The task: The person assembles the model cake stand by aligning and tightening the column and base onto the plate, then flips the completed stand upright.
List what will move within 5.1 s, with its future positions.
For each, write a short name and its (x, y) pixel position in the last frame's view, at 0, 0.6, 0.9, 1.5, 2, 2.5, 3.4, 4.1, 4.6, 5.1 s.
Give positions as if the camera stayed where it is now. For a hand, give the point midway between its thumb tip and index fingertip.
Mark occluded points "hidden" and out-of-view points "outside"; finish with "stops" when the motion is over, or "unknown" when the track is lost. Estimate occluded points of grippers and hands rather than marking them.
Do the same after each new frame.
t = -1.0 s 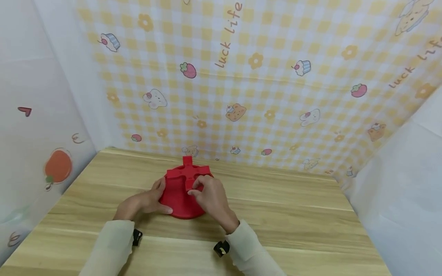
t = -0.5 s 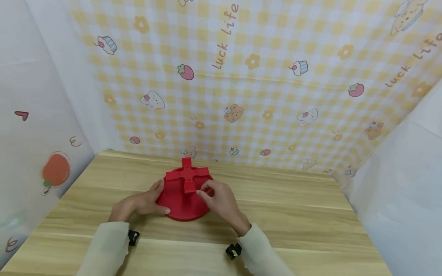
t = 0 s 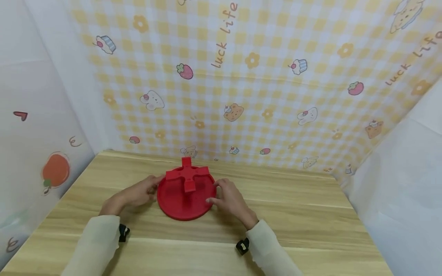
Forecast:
red model cake stand: (186, 191) (188, 190) (188, 190) (200, 191) (206, 193) (211, 191) (216, 183) (217, 173) (220, 171) (220, 169)
left hand: (159, 187) (168, 198) (169, 197) (180, 199) (183, 199) (188, 192) (188, 182) (186, 174) (187, 172) (188, 169)
right hand: (205, 195) (201, 198) (202, 197) (214, 196) (222, 199) (230, 197) (236, 188) (239, 181) (242, 177) (242, 177)

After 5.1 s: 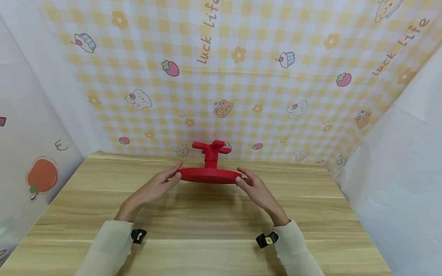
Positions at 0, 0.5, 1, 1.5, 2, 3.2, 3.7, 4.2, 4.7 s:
red model cake stand: (210, 167) (210, 166) (212, 166) (212, 164) (213, 165) (217, 172) (218, 175) stops
left hand: (178, 168) (178, 168) (179, 168) (180, 168) (181, 166) (186, 163) (188, 165) stops
right hand: (234, 174) (236, 172) (239, 169) (241, 168) (241, 166) (243, 161) (243, 162) (243, 166) (243, 168)

